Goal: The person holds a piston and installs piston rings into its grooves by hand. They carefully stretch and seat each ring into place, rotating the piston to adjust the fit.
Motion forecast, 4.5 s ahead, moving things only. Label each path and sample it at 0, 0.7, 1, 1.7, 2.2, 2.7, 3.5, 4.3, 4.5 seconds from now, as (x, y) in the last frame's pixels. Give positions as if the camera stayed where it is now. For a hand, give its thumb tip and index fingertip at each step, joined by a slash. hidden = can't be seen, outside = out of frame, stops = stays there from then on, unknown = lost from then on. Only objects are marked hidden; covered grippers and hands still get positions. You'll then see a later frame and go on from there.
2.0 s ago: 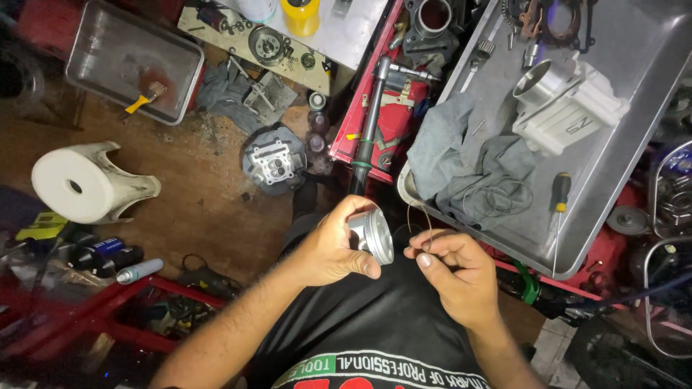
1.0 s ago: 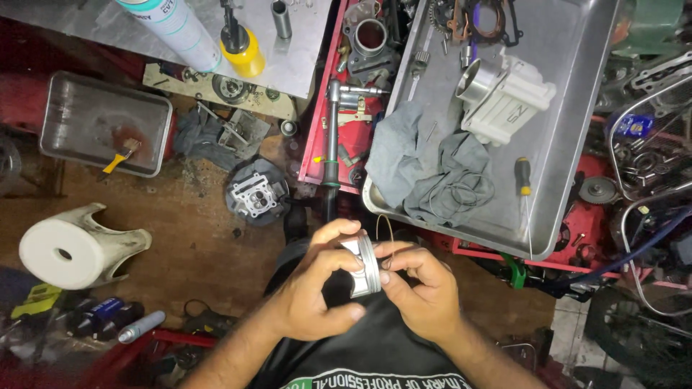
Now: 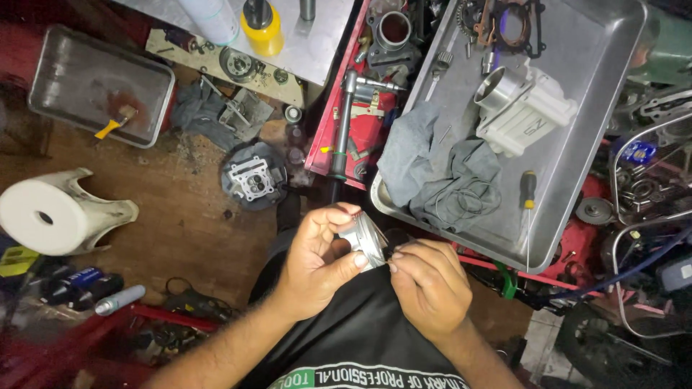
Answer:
left hand: (364, 260)/(347, 223) (361, 256)/(340, 220) (356, 250)/(340, 215) (354, 249)/(343, 219) (359, 253)/(346, 221) (360, 254)/(346, 219) (370, 261)/(349, 231) (377, 279)/(354, 234) (373, 279)/(354, 234)
right hand: (393, 260)/(396, 260) (385, 263)/(392, 262) (385, 259)/(395, 261) (383, 262)/(390, 262) (385, 263)/(390, 265) (386, 265)/(393, 266) (387, 265)/(396, 267) (384, 278)/(390, 278) (383, 281)/(389, 281)

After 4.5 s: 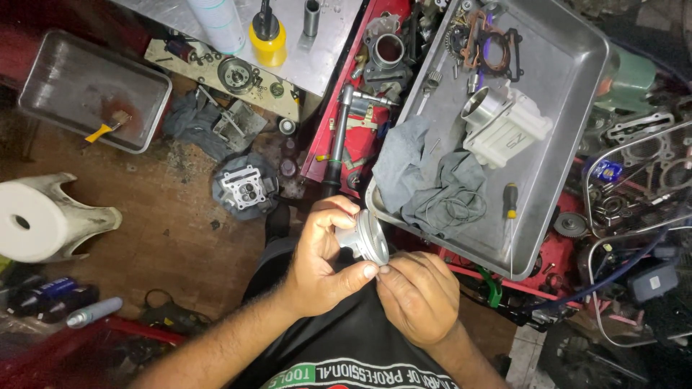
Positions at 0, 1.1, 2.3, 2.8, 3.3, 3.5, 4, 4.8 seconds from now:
silver piston: (364, 238) (364, 249) (373, 248) (369, 248) (369, 247) (371, 248) (370, 229) (368, 219)
thin bronze piston ring: (372, 237) (376, 248) (384, 245) (377, 247) (373, 248) (374, 249) (373, 230) (374, 218)
left hand: (370, 268)/(352, 226) (371, 279)/(361, 232) (377, 275)/(372, 231) (372, 278)/(364, 217) (364, 271)/(359, 208) (364, 270)/(364, 218) (368, 253)/(363, 211) (365, 240)/(361, 212)
right hand: (379, 272)/(385, 271) (395, 261)/(386, 222) (377, 274)/(377, 216) (373, 294)/(380, 213) (363, 286)/(373, 216) (363, 292)/(376, 217) (381, 263)/(396, 227) (388, 237)/(392, 238)

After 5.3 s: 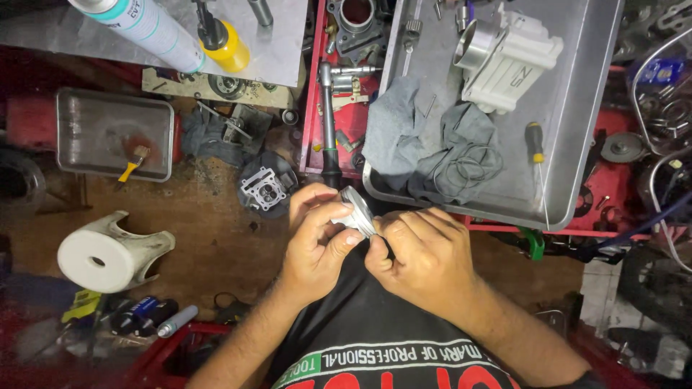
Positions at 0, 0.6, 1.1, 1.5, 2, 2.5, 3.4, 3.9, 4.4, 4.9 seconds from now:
silver piston: (355, 213) (354, 212) (347, 212) (348, 213) (359, 236) (360, 245) (369, 225) (384, 207) (383, 209) (364, 210)
thin steel piston ring: hidden hidden hidden hidden hidden hidden (452, 173) (452, 173) (452, 173) (477, 158)
left hand: (357, 231)/(348, 206) (353, 229)/(343, 203) (344, 226)/(323, 188) (339, 230)/(321, 193) (352, 249)/(344, 211) (355, 259)/(345, 217) (364, 237)/(356, 191) (378, 216)/(369, 182) (378, 218)/(365, 187) (359, 221)/(348, 187)
right hand: (368, 238)/(376, 229) (373, 229)/(381, 232) (368, 234)/(379, 240) (368, 238)/(374, 237) (366, 274)/(360, 194) (367, 281)/(359, 208) (429, 252)/(427, 217) (505, 202)/(504, 196) (473, 188)/(463, 179) (477, 180)/(472, 174)

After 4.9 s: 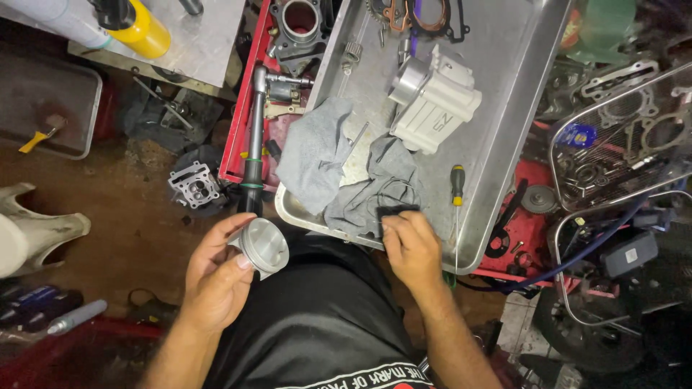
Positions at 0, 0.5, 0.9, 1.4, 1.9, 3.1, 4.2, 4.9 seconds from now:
silver piston: (261, 246) (247, 249) (239, 256) (235, 264) (237, 270) (234, 260) stops
thin steel piston ring: (395, 202) (393, 203) (396, 212) (397, 224) (400, 219) (404, 206) (397, 201) (399, 204)
left hand: (249, 259)/(249, 217) (233, 261)/(239, 218) (225, 270)/(232, 225) (222, 277)/(228, 233) (223, 283)/(230, 238) (220, 273)/(228, 228) stops
right hand: (389, 226)/(385, 219) (408, 220)/(409, 218) (411, 227)/(412, 223) (417, 225)/(417, 219) (419, 216)/(421, 209) (430, 211)/(426, 209) (403, 194)/(409, 189) (404, 195)/(408, 183)

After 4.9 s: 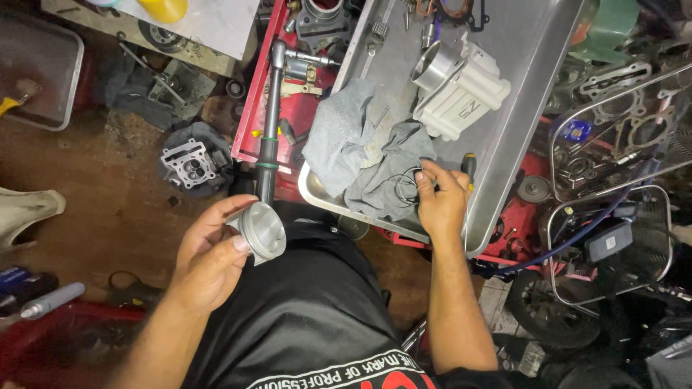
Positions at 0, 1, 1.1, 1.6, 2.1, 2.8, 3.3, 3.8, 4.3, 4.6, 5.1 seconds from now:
silver piston: (258, 231) (258, 227) (257, 225) (263, 223) (260, 219) (260, 221) (263, 223) (266, 223) (269, 224) stops
thin steel piston ring: (412, 185) (417, 181) (431, 167) (352, 201) (255, 231) (254, 230) (257, 231) (255, 235) stops
left hand: (246, 243)/(250, 199) (239, 230)/(256, 195) (240, 228)/(252, 195) (240, 224)/(250, 193) (249, 241)/(247, 185) (258, 259)/(253, 186) (262, 261)/(254, 189) (274, 262)/(258, 189) (273, 264)/(264, 189) stops
right hand: (419, 176)/(424, 163) (445, 177)/(453, 174) (455, 176)/(467, 178) (366, 215)/(375, 218) (277, 259)/(280, 258) (274, 264)/(274, 262) (276, 260)/(278, 263) (273, 268)/(278, 267) (270, 274)/(277, 276) stops

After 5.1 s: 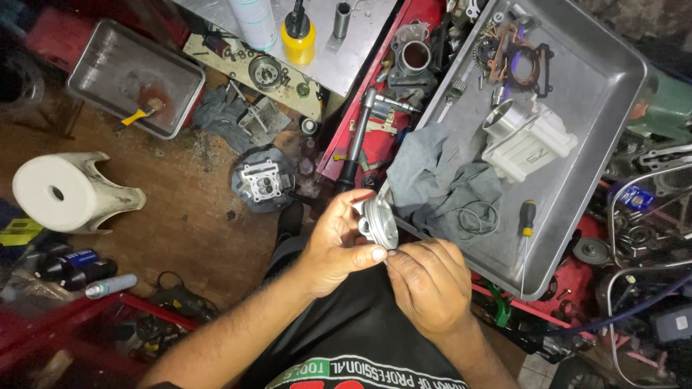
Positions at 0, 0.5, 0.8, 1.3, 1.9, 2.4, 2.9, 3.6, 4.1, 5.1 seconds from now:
silver piston: (377, 223) (377, 222) (379, 224) (379, 229) (378, 227) (378, 229) (377, 233) (377, 234) (376, 232) (393, 224)
thin steel piston ring: (381, 225) (381, 225) (386, 227) (393, 233) (379, 231) (379, 233) (378, 237) (382, 237) (385, 237) (402, 228)
left hand: (381, 254)/(371, 196) (380, 252)/(371, 196) (382, 256)/(370, 198) (384, 263)/(372, 201) (378, 265)/(369, 197) (376, 267)/(370, 198) (374, 270)/(370, 201) (372, 271)/(366, 200) (372, 270)/(366, 201) (398, 260)/(384, 197)
right hand: (387, 257)/(393, 258) (391, 265)/(389, 261) (399, 264)/(401, 260) (420, 263)/(418, 254) (397, 265)/(397, 266) (397, 268)/(394, 267) (393, 270)/(392, 268) (393, 271)/(390, 270) (398, 274)/(393, 271) (417, 263)/(418, 261)

